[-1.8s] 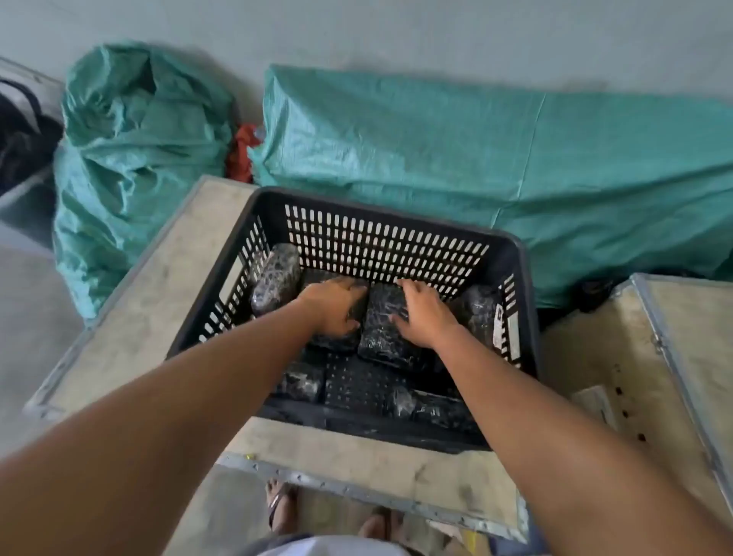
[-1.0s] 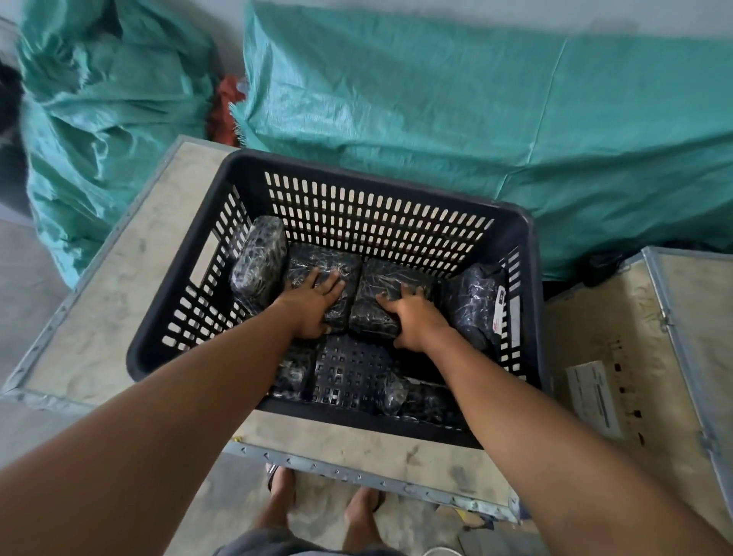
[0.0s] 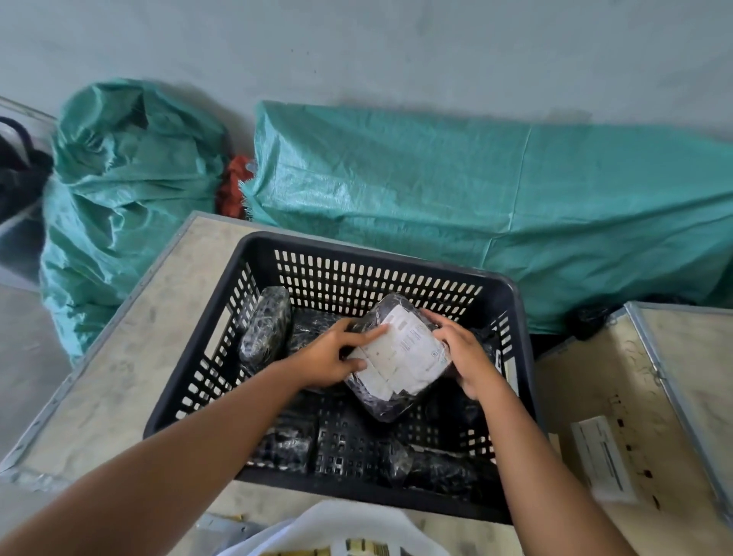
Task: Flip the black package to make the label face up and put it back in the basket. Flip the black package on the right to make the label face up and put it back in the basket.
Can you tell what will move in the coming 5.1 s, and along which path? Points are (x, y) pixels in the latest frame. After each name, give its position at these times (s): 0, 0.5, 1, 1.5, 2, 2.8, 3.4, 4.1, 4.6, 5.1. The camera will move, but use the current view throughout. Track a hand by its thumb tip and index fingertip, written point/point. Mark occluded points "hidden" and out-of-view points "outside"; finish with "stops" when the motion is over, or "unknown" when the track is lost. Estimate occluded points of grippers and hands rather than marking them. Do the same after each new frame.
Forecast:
black wrapped package with white label: (397, 357) (398, 360) (405, 356) (404, 358) (418, 395) (418, 395) (418, 395) (418, 395) (418, 395) hidden
dark package with red-marked label: (486, 347) (486, 347) (486, 347) (486, 347) (486, 347) (457, 379) (452, 319) (427, 333) (410, 341) (404, 352)
left hand: (365, 364)/(388, 324) (369, 379)/(375, 335) (379, 381)/(378, 346) (363, 392)/(369, 353) (361, 391)/(375, 352) (394, 366)/(399, 335) (418, 350)/(417, 282) (387, 304)/(403, 275) (394, 366)/(391, 312) (388, 379)/(383, 326)
right hand: (431, 333)/(414, 312) (396, 381)/(402, 335) (400, 398)/(410, 347) (410, 386)/(408, 352) (425, 338)/(430, 319) (451, 369)/(469, 337) (463, 295)/(482, 271) (431, 355)/(452, 295) (407, 372)/(434, 322) (401, 384)/(426, 335)

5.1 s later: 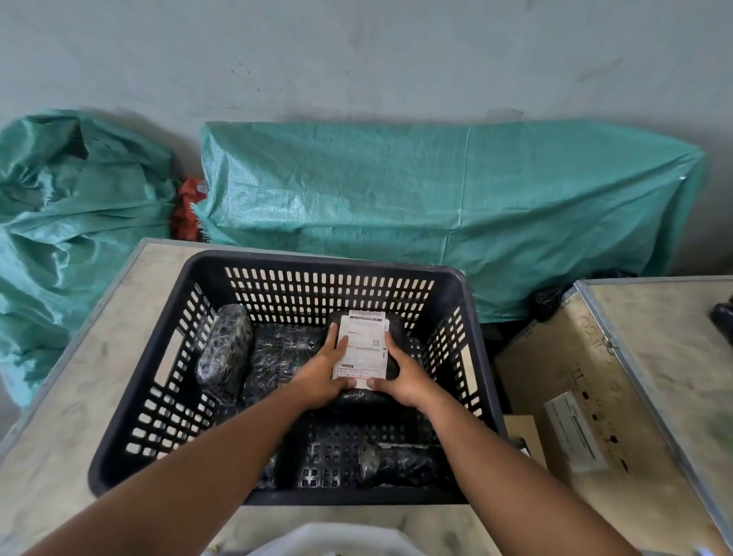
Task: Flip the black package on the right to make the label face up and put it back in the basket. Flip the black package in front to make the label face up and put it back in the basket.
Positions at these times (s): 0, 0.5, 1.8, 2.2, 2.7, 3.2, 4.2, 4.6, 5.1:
dark package with red-marked label: (364, 353) (364, 364) (358, 400) stops
black wrapped package with barcode label: (401, 464) (401, 464) (381, 427) (386, 399) (371, 331) (367, 337) (367, 344) (377, 345) (377, 345)
black bubble-wrapped package with white label: (225, 351) (225, 351) (225, 351) (225, 351) (225, 351) (225, 351) (225, 351) (225, 351) (193, 359)
left hand: (354, 382)/(345, 330) (359, 366)/(351, 324) (347, 408)/(368, 385) (341, 371)/(366, 357) (342, 325)/(332, 272) (348, 357)/(345, 308) (330, 348)/(323, 310) (195, 347)/(190, 316) (172, 359)/(181, 326)
right hand: (367, 385)/(388, 334) (391, 384)/(398, 340) (412, 397)/(406, 373) (423, 333)/(422, 318) (395, 376)/(413, 298) (377, 373)/(394, 308) (371, 364)/(397, 326) (277, 350)/(284, 324) (274, 421)/(262, 359)

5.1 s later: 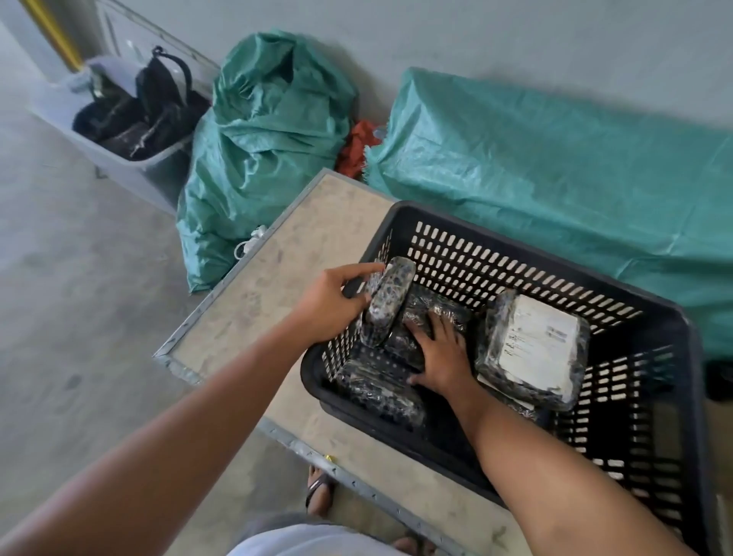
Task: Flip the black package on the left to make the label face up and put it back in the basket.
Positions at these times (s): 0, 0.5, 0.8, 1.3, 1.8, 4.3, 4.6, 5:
flat black wrapped package with white label: (426, 326) (430, 319) (432, 322) (497, 333) (507, 316) (437, 326) (431, 328) (430, 348)
left hand: (365, 293)/(382, 266) (365, 292)/(383, 266) (367, 290)/(383, 266) (432, 310)/(446, 289) (456, 298)/(484, 275) (412, 329)/(417, 302) (435, 297)/(440, 264) (379, 260)/(392, 244)
right hand: (406, 378)/(410, 317) (420, 349)/(410, 303) (437, 316)/(429, 287) (532, 302)/(522, 272) (566, 292)/(568, 249) (444, 337)/(462, 321) (432, 343)/(450, 318) (407, 305)/(415, 276)

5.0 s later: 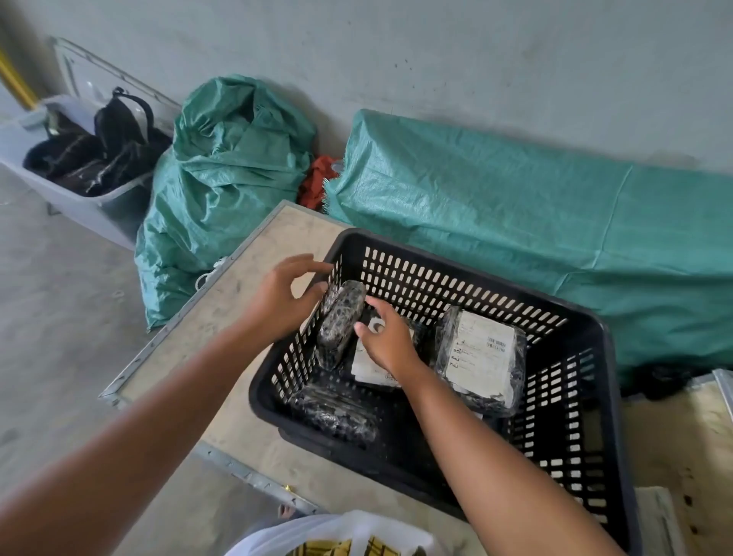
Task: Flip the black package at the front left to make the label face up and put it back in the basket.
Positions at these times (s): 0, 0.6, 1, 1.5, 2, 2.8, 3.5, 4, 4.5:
black bubble-wrapped package with white label: (340, 321) (340, 321) (345, 326) (423, 332) (455, 337) (405, 323) (396, 334) (399, 339) (401, 363)
left hand: (325, 284)/(335, 268) (313, 308)/(329, 278) (310, 310)/(329, 281) (351, 309)/(352, 267) (395, 323)/(424, 283) (376, 328)/(389, 285) (370, 348)/(379, 302) (380, 336)/(384, 299) (324, 399)/(356, 381)
right hand: (358, 325)/(366, 298) (321, 342)/(342, 318) (353, 325)/(366, 301) (458, 325)/(457, 290) (517, 293)/(504, 254) (403, 341)/(428, 294) (411, 359)/(422, 310) (404, 340)/(423, 307) (379, 403)/(377, 384)

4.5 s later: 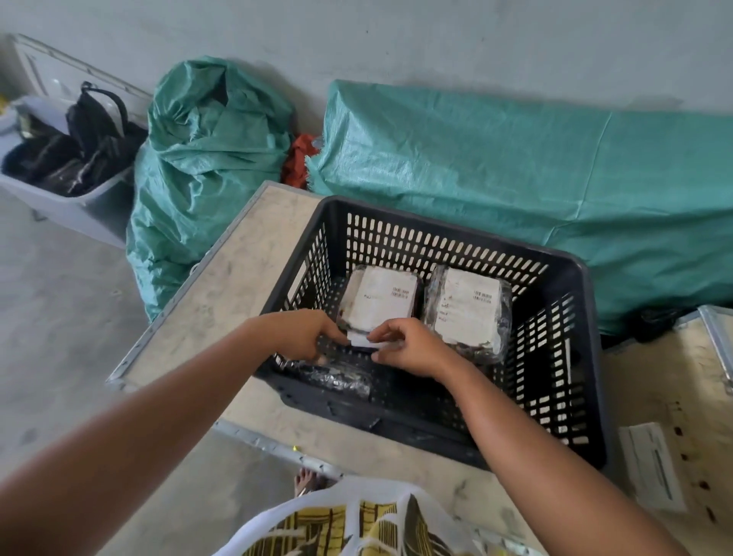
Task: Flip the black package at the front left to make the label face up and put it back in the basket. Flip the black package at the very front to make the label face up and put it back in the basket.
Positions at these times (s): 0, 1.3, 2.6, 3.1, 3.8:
shiny black wrapped package with white label: (329, 376) (351, 358) (407, 251) (387, 283) (385, 287)
left hand: (318, 359)/(348, 341) (323, 346)/(348, 317) (382, 247)/(387, 206) (365, 284)/(371, 243) (369, 286)/(370, 254)
right hand: (371, 358)/(368, 341) (368, 352)/(353, 331) (413, 283)/(432, 228) (381, 312)/(408, 257) (382, 308)/(420, 266)

